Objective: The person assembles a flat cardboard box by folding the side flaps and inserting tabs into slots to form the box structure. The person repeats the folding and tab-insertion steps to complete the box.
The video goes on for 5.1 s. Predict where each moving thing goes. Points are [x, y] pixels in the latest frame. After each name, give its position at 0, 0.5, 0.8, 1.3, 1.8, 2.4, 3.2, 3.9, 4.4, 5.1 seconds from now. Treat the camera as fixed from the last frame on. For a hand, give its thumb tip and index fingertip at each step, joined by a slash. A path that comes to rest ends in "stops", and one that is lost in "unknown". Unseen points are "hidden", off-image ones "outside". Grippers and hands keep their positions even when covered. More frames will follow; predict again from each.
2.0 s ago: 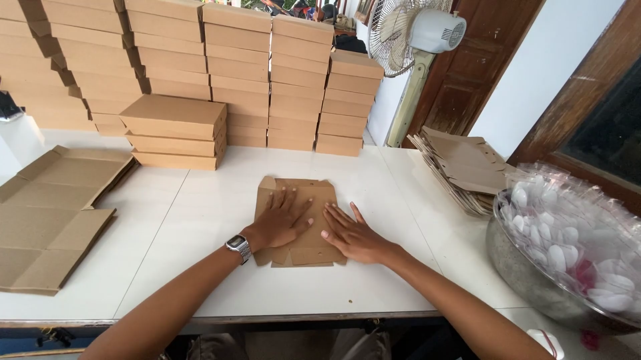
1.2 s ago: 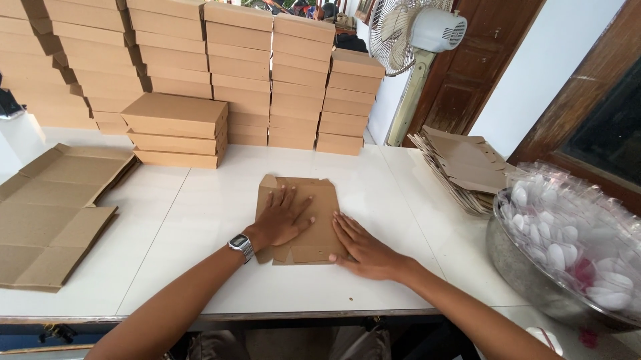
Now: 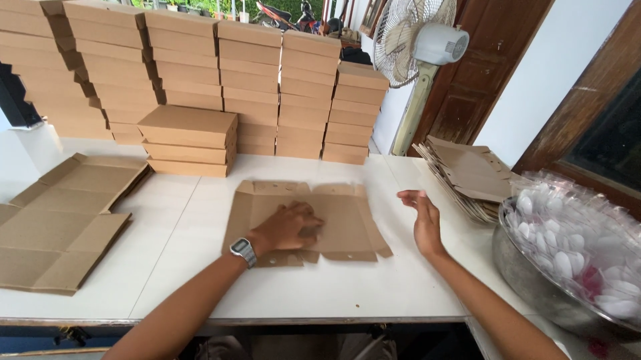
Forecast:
left hand: [318, 241]/[322, 225] [313, 231]/[314, 212] [314, 229]/[314, 213] [312, 230]/[314, 212] [313, 230]/[314, 212] [331, 254]/[326, 234] [331, 247]/[337, 235] [329, 252]/[337, 239] [311, 263]/[323, 234] [308, 246]/[305, 243]
right hand: [425, 192]/[400, 194] [368, 238]/[362, 238] [377, 269]/[360, 235] [367, 244]/[362, 233] [364, 244]/[359, 232] [401, 205]/[372, 230] [348, 265]/[351, 255] [344, 270]/[342, 255] [334, 278]/[325, 250] [336, 279]/[327, 256]

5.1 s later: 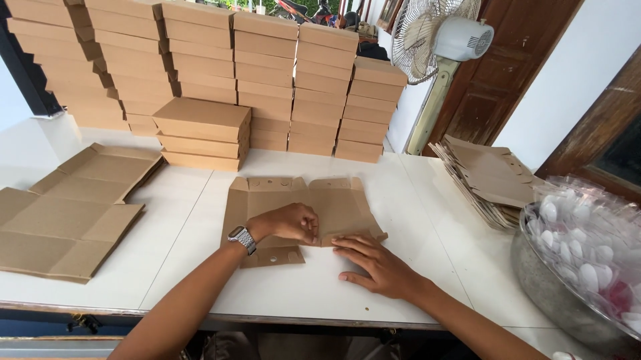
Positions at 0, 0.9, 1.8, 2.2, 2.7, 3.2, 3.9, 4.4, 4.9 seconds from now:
brown cardboard box blank: [302, 216] [323, 211] [339, 216] [343, 213] stops
left hand: [314, 242]/[311, 239] [337, 243]/[339, 221] [313, 276]/[329, 224] [316, 232]/[319, 216] [330, 234]/[324, 231] [335, 238]/[322, 232] [310, 241]/[316, 228] [298, 241]/[294, 220] [285, 249]/[292, 215]
right hand: [341, 276]/[333, 253] [344, 264]/[340, 250] [353, 252]/[360, 240] [353, 260]/[348, 248] [354, 257]/[344, 246] stops

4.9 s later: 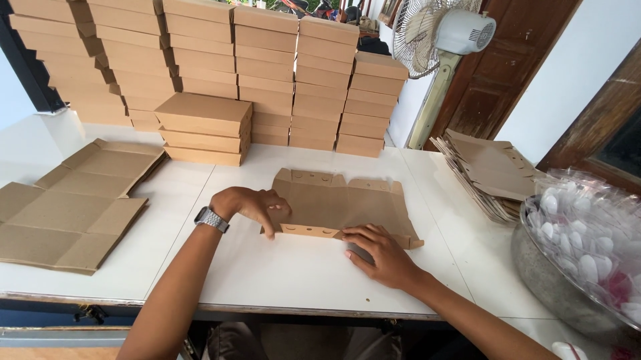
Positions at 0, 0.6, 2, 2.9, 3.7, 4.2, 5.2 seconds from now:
brown cardboard box blank: [339, 207] [341, 208] [325, 231] [322, 238] stops
left hand: [275, 246]/[284, 212] [271, 237]/[276, 221] [271, 203]/[284, 177] [292, 197]/[285, 191] [292, 197]/[286, 191] [295, 200]/[287, 192] [297, 206]/[294, 191]
right hand: [348, 252]/[340, 243] [348, 252]/[341, 243] [411, 198]/[410, 191] [382, 221]/[385, 225] [398, 218]/[395, 228] [401, 215]/[381, 202] [361, 218]/[361, 200]

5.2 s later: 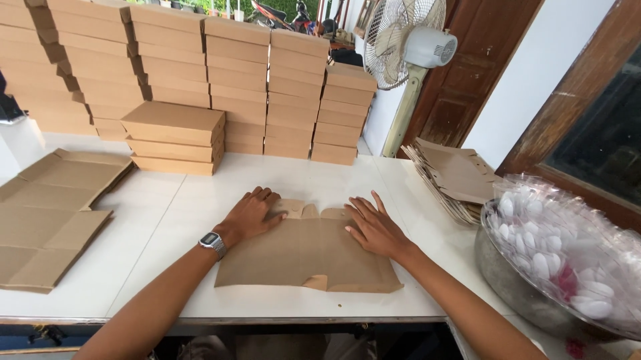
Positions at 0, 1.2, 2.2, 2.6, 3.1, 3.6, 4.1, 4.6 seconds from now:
left hand: [283, 216]/[279, 201] [284, 216]/[279, 203] [285, 217]/[281, 202] [301, 238]/[301, 213] [304, 232]/[303, 208] [307, 235]/[311, 224] [307, 228]/[300, 234] [308, 238]/[312, 231]
right hand: [346, 227]/[345, 209] [340, 235]/[338, 231] [335, 242]/[327, 225] stops

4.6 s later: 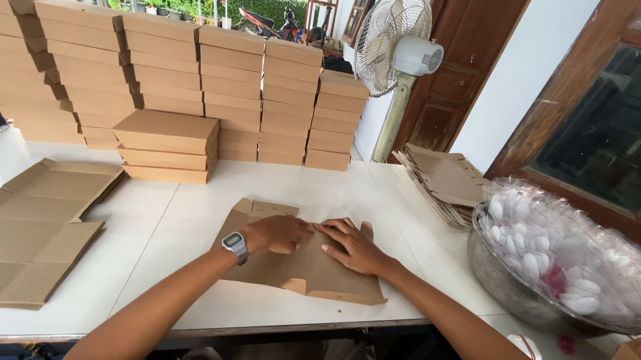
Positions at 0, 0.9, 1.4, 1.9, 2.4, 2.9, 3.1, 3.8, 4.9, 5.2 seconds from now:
left hand: [300, 246]/[303, 238] [268, 223]/[268, 201] [270, 215]/[267, 211] [267, 233]/[279, 231] [280, 237]/[287, 227] [259, 220]/[266, 206] [240, 224]/[249, 195] [236, 228]/[241, 214] [261, 230]/[260, 207] [260, 201]/[254, 184]
right hand: [324, 246]/[319, 229] [326, 246]/[321, 229] [326, 246]/[321, 229] [326, 246]/[321, 228] [326, 246]/[320, 229] [325, 245]/[320, 229] [326, 245]/[321, 228] [326, 245]/[321, 229] [331, 242]/[327, 226] [330, 247]/[338, 231]

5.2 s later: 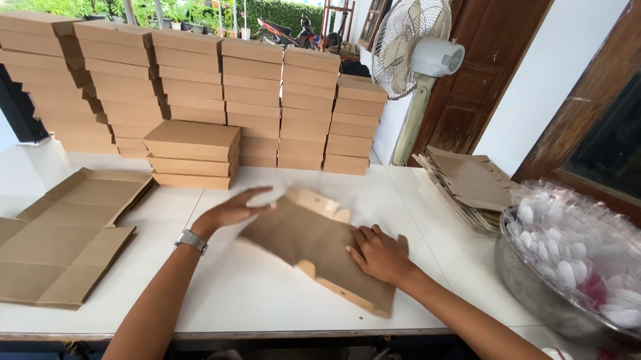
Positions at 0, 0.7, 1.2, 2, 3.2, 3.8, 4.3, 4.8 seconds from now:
brown cardboard box blank: [322, 246] [312, 250] [302, 241] [299, 238] [299, 243] [298, 243] [288, 236] [292, 231]
left hand: [277, 205]/[271, 188] [278, 217]/[275, 191] [258, 184]/[261, 177] [261, 181]/[260, 175] [265, 187]/[261, 173] [266, 190]/[262, 176] [258, 187]/[255, 178] [262, 189]/[260, 174]
right hand: [347, 250]/[355, 234] [357, 212]/[365, 204] [342, 184]/[342, 187] [342, 181]/[338, 177] [339, 184]/[341, 171] [340, 182]/[334, 174] [329, 196]/[332, 188] [333, 191]/[336, 187]

